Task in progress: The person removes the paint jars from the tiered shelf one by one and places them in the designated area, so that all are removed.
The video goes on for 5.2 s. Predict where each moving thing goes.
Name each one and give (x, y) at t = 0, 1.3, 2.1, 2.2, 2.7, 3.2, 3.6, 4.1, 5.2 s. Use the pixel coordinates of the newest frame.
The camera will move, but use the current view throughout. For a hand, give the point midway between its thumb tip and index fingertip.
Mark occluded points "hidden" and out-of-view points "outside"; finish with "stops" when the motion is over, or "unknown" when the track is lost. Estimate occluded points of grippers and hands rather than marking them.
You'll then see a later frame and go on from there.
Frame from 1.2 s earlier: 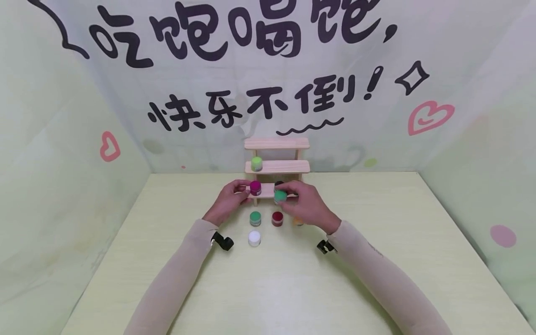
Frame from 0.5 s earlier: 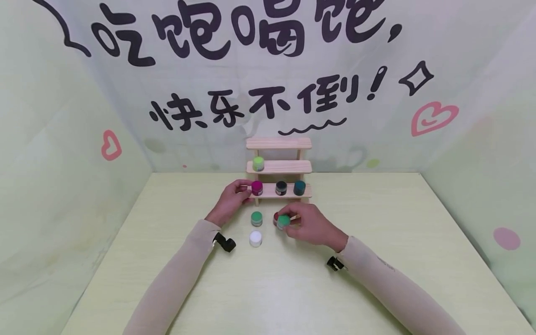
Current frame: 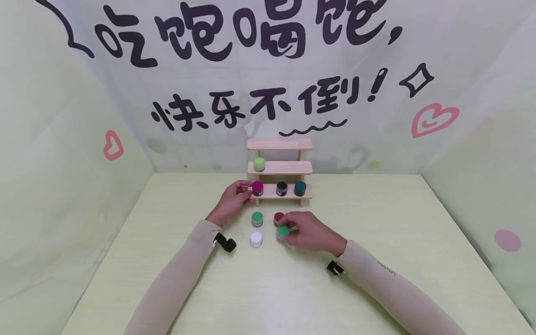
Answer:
lime green paint jar: (259, 165) (259, 165) (259, 165) (259, 165) (259, 165) (259, 165) (259, 164) (263, 167) (284, 188)
right hand: (282, 235) (278, 230) (273, 196) (273, 191) (269, 173) (263, 161) (258, 162) (261, 165) (283, 187)

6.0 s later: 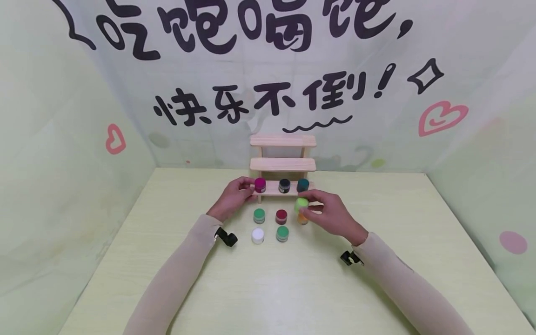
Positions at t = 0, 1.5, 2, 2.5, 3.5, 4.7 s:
lime green paint jar: (301, 205) (307, 237) stops
right hand: (299, 205) (308, 238) (308, 238) (309, 220) (311, 184) (303, 187)

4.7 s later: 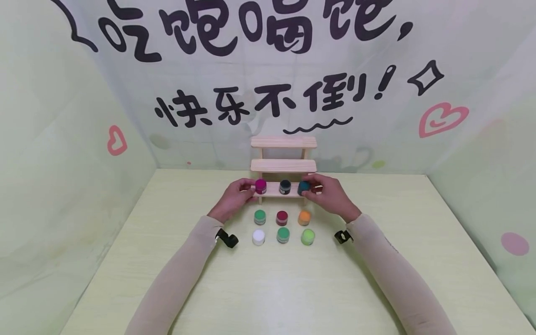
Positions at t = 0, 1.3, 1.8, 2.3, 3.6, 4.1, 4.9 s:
dark teal paint jar: (304, 188) (289, 206) (281, 217) (272, 235) (259, 258) stops
right hand: (304, 188) (288, 209) (280, 219) (271, 238) (258, 261) (257, 259) (265, 238)

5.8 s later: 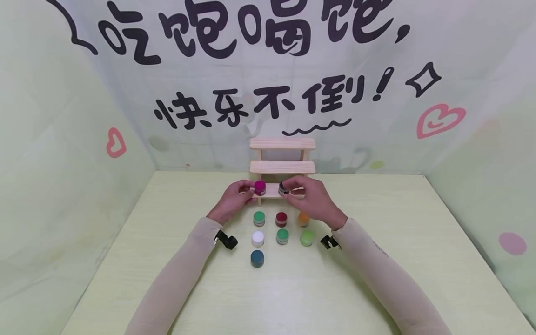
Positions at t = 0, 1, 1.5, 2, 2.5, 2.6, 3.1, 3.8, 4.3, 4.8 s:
black paint jar: (283, 188) (284, 188) (286, 189) (288, 194) (287, 206) (287, 208) (289, 225) (289, 245) (285, 253) (285, 254)
right hand: (284, 193) (283, 187) (286, 190) (288, 196) (286, 207) (286, 211) (289, 229) (289, 249) (286, 257) (286, 258)

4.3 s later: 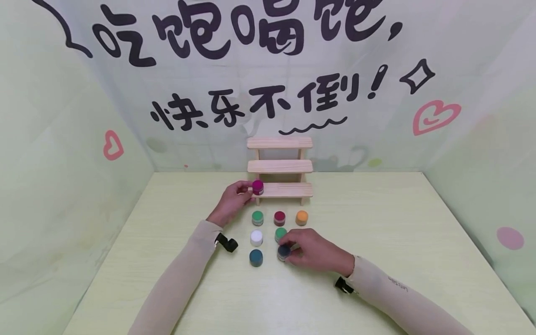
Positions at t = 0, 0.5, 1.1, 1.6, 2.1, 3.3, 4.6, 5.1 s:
magenta paint jar: (258, 188) (258, 188) (258, 188) (258, 188) (258, 188) (258, 186) (274, 194) (280, 202)
right hand: (283, 255) (284, 257) (284, 244) (275, 224) (269, 202) (256, 185) (273, 196) (279, 205)

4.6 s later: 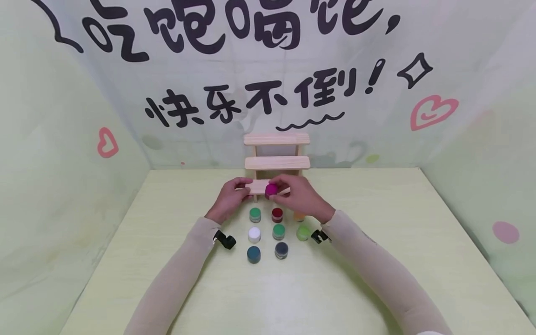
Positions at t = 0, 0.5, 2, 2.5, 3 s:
magenta paint jar: (271, 191) (277, 200) (304, 244) (308, 249) (308, 250)
right hand: (270, 193) (276, 202) (305, 249) (308, 254) (308, 256)

